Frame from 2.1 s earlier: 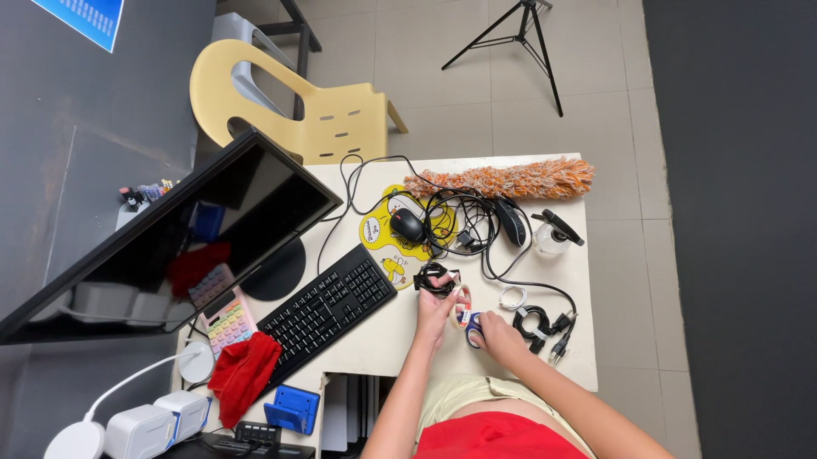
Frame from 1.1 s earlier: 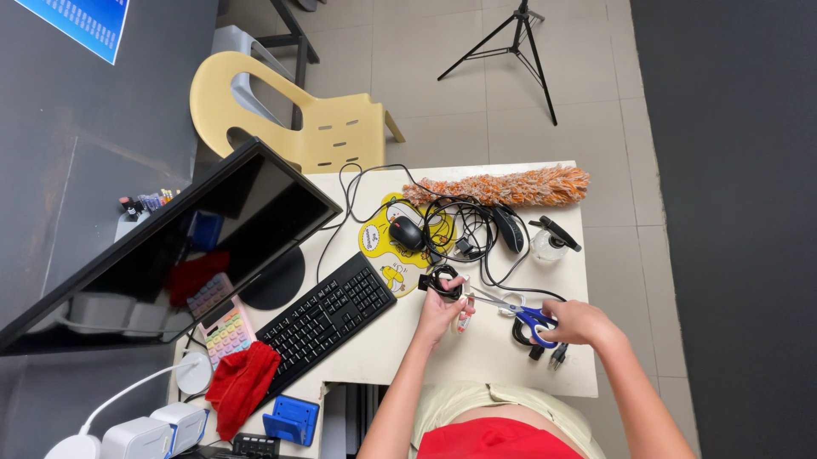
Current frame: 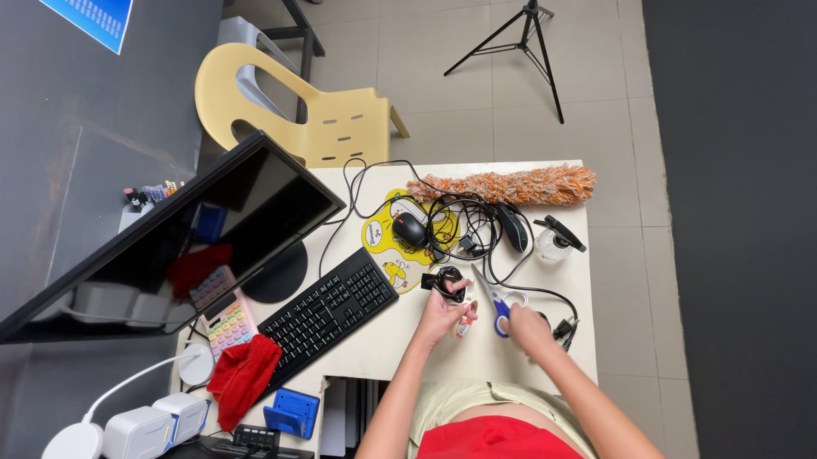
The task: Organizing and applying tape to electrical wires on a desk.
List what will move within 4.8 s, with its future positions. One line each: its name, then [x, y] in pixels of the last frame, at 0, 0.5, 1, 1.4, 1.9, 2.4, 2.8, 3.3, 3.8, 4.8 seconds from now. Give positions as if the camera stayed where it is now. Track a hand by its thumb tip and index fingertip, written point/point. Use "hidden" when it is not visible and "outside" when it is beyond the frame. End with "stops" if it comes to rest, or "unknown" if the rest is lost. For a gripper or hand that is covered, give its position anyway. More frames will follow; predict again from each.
roll of tape: [465, 323] [467, 324] [458, 316] [435, 301] [407, 282] [405, 264] stops
black power adapter with coiled cable: [444, 282] [445, 283] [446, 279] [454, 279] [457, 273] [466, 272] [470, 274] [465, 271] [468, 267] [470, 266]
left hand: [466, 305]/[455, 290] [469, 304]/[455, 291] [455, 285]/[462, 292] [461, 297]/[453, 297] [450, 286]/[448, 274] [454, 276]/[460, 284] [458, 276]/[466, 285] [465, 281]/[473, 285] [466, 277]/[473, 281] [459, 270]/[459, 270]
right hand: [502, 320]/[516, 318] [476, 285]/[473, 276] [488, 268]/[484, 266] [459, 286]/[455, 275] [459, 288]/[461, 256] [465, 274]/[480, 245] [483, 258]/[479, 258] [471, 274]/[465, 257] [470, 274]/[482, 266] [471, 281]/[477, 276]

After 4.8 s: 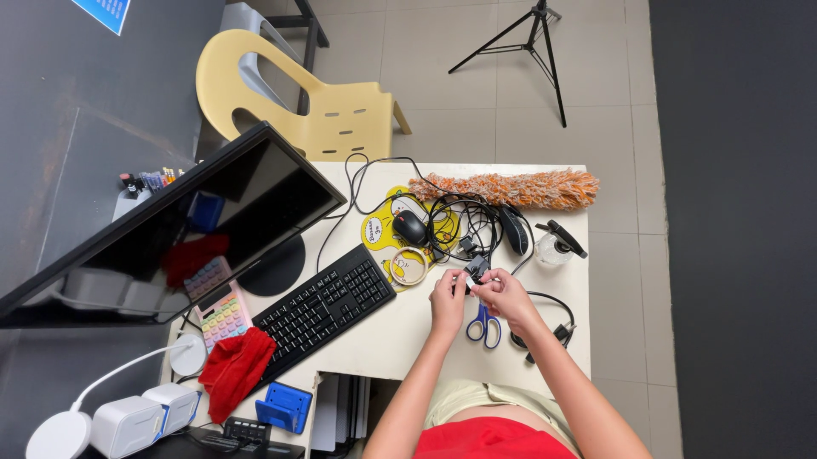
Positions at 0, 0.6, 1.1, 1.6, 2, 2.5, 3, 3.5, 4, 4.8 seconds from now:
black power adapter with coiled cable: [474, 272] [473, 271] [470, 270] [471, 276] [468, 278] [470, 300] [460, 303] [462, 307] [462, 306] [452, 304]
left hand: [463, 274]/[462, 274] [467, 286]/[466, 275] [465, 284]/[463, 277] [467, 290]/[460, 284] [459, 292]/[452, 284] [464, 314]/[465, 299] [450, 316]/[457, 308] [450, 317]/[458, 312] [451, 317]/[457, 313] [459, 315]/[449, 306]
right hand: [474, 287]/[481, 282] [477, 282]/[483, 280] [470, 285]/[483, 288] [470, 292]/[481, 292] [483, 298]/[485, 294] [464, 283]/[462, 284] [460, 293]/[453, 295] [461, 302]/[446, 302] [456, 300]/[458, 301] [457, 304]/[458, 299]

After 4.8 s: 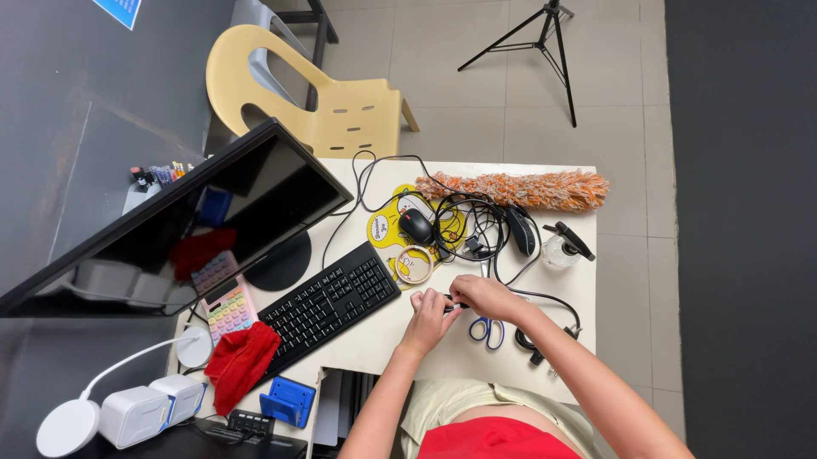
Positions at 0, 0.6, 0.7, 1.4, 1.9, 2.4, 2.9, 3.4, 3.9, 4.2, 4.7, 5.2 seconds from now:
black power adapter with coiled cable: [453, 302] [451, 303] [451, 304] [458, 298] [476, 313] [518, 340] [570, 359] [529, 335] [531, 320] [533, 344] stops
coiled black cord with white tape: [529, 340] [529, 340] [529, 340] [529, 340] [529, 340] [523, 334] [518, 330] [497, 326] [503, 319] [506, 318] [487, 336] [487, 336]
long black power cord: [555, 298] [555, 298] [555, 298] [555, 298] [555, 298] [555, 298] [555, 298] [555, 298] [555, 298] [571, 298] [562, 284] [498, 312]
left hand: [460, 313]/[450, 303] [458, 310]/[450, 303] [460, 310]/[451, 304] [459, 288]/[453, 289] [457, 297]/[450, 294] [499, 315]/[498, 307] [508, 359]/[528, 331] [493, 346]/[494, 322] [501, 341]/[503, 316] [501, 328]/[503, 318] [530, 336]/[532, 322] [477, 307]/[472, 327]
right hand: [458, 302]/[459, 297] [456, 301]/[458, 296] [457, 302]/[458, 297] [457, 308]/[457, 282] [476, 313]/[474, 289] [503, 323]/[508, 315] [567, 340]/[575, 337] [524, 318]/[539, 314] [510, 316]/[533, 298] [552, 331]/[571, 322] [538, 313]/[539, 314] [486, 299]/[478, 286]

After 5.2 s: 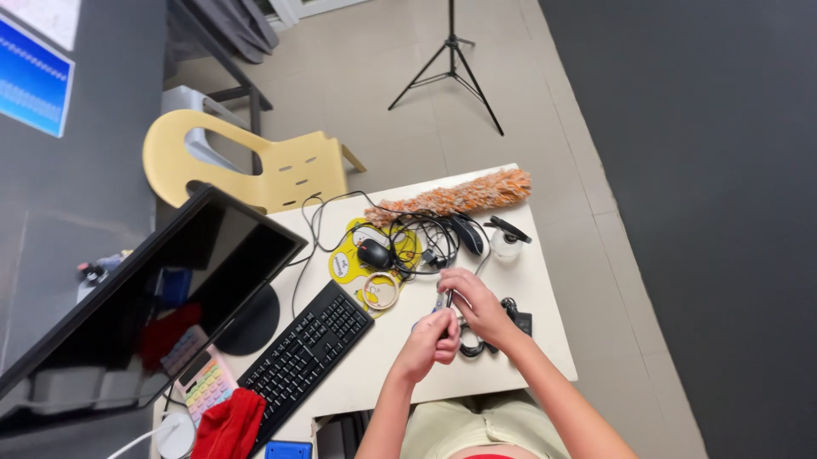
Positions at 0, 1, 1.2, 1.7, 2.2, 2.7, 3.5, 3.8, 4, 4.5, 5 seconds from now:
long black power cord: [448, 301] [283, 296] [252, 283] [255, 276] [278, 276] [299, 287] [328, 306] [330, 306] [312, 314] [324, 308] [303, 282]
left hand: [448, 312]/[448, 332] [307, 262]/[317, 252] [294, 266]/[307, 254] [298, 277]/[309, 262] [335, 288]/[339, 283] [349, 289]/[355, 289] [354, 289]/[364, 288] [357, 292]/[368, 289] [355, 298]/[365, 295] [367, 325]/[391, 325] [355, 303]/[378, 291]
right hand: [453, 301]/[441, 290] [347, 316]/[365, 310] [336, 307]/[348, 304] [353, 277]/[358, 271] [362, 265]/[364, 258] [365, 282]/[362, 279] [360, 359]/[360, 342] [355, 328]/[338, 316] [373, 312]/[367, 297] [387, 286]/[390, 280] [377, 273]/[358, 258]

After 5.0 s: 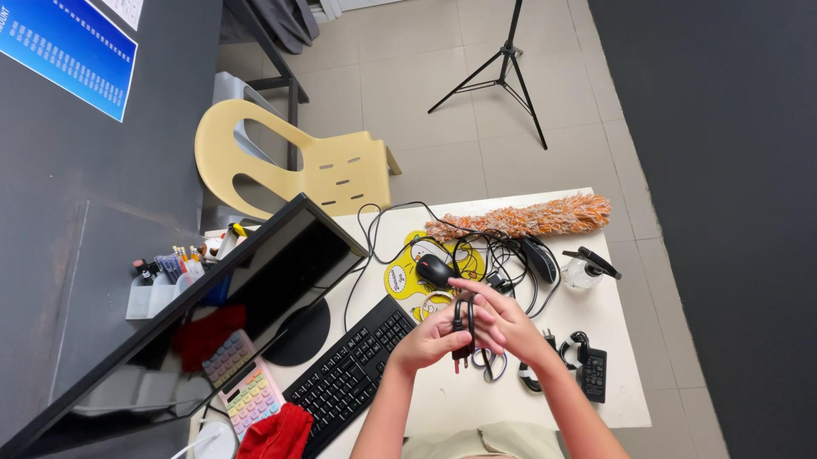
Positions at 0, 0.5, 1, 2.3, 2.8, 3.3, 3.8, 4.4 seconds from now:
long black power cord: [463, 324] [457, 324] [414, 309] [446, 329] [416, 305] [403, 304] [429, 307] [448, 342]
left hand: [470, 334]/[490, 322] [444, 313]/[467, 345] [393, 276]/[415, 247] [434, 326]/[436, 358] [381, 300]/[397, 335] [378, 273]/[395, 292] [453, 304]/[459, 320] [442, 365]/[444, 386]
right hand: [481, 300]/[457, 280] [472, 302]/[472, 313] [449, 340]/[451, 353] [450, 302]/[446, 314] [454, 291]/[444, 310] [446, 365]/[458, 358] [469, 341]/[483, 329] [461, 303]/[470, 305]

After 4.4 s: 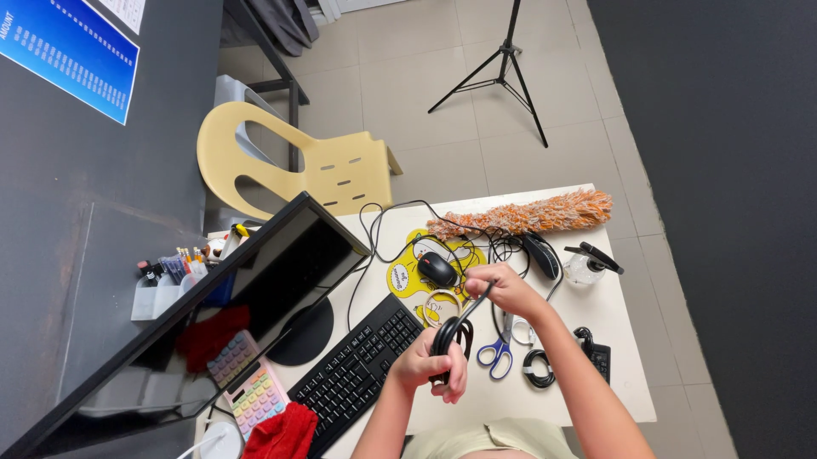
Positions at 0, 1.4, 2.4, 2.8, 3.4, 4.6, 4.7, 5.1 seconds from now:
long black power cord: [451, 339] [443, 319] [464, 333] [467, 347] [442, 308] [428, 312] [435, 317] [465, 316]
left hand: [446, 361]/[449, 383] [450, 326]/[475, 303] [476, 359]/[481, 373] [482, 367]/[469, 385] [415, 310]/[423, 350] [435, 293]/[450, 318] [440, 298]/[459, 310] [476, 333]/[481, 349]
right hand: [463, 300]/[471, 302] [465, 307]/[478, 291] [483, 322]/[443, 308] [458, 330]/[442, 314] [466, 305]/[451, 289] [461, 367]/[450, 338] [463, 350]/[453, 313] [469, 305]/[484, 290]

